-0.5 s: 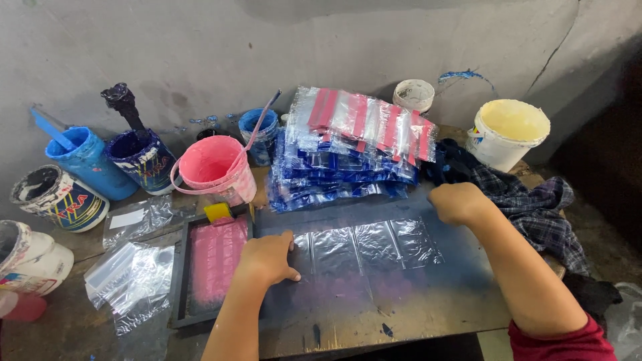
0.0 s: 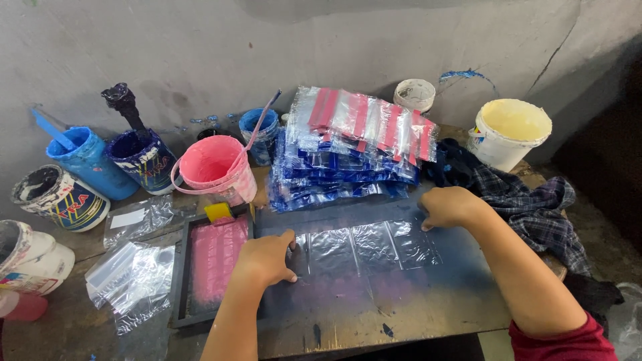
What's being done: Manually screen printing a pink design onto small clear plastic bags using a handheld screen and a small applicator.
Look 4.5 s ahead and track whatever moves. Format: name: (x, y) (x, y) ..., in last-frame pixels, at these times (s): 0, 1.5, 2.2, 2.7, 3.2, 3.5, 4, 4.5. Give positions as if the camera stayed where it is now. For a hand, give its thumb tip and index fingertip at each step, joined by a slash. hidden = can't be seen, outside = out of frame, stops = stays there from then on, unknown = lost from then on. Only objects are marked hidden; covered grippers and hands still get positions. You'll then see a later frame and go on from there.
black screen printing frame with pink mesh: (215, 264) (215, 264) (227, 270) (339, 238) (411, 242) (420, 242) (433, 241) (431, 238)
left hand: (295, 281)/(292, 253) (177, 258)/(178, 257) (189, 268)/(187, 262) (294, 240)/(289, 222) (367, 250)/(360, 228) (376, 255)/(371, 229) (383, 261)/(384, 232) (382, 260)/(386, 235)
right hand: (423, 227)/(432, 215) (324, 244)/(315, 228) (267, 260)/(262, 228) (370, 214)/(367, 195) (443, 200)/(430, 198) (463, 202)/(441, 201) (470, 199)/(450, 199) (475, 201)/(450, 198)

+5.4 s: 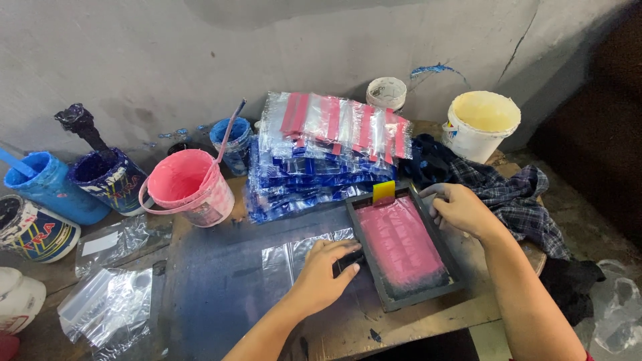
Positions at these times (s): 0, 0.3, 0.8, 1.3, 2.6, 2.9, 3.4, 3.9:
pink-stained stirring stick: (227, 135) (227, 135) (227, 135) (227, 135) (227, 135) (226, 142) (232, 139) (237, 144)
left hand: (356, 265)/(359, 246) (354, 265)/(358, 247) (354, 263)/(357, 247) (353, 263)/(357, 246) (323, 237)/(325, 230) (227, 217)/(207, 212) (217, 212)/(170, 204) (227, 205)/(168, 210)
right hand: (440, 204)/(418, 200) (438, 204)/(417, 201) (438, 205)/(417, 201) (429, 203)/(417, 200) (421, 191)/(420, 186) (392, 208)/(387, 199) (261, 221)/(251, 201) (233, 235)/(224, 204)

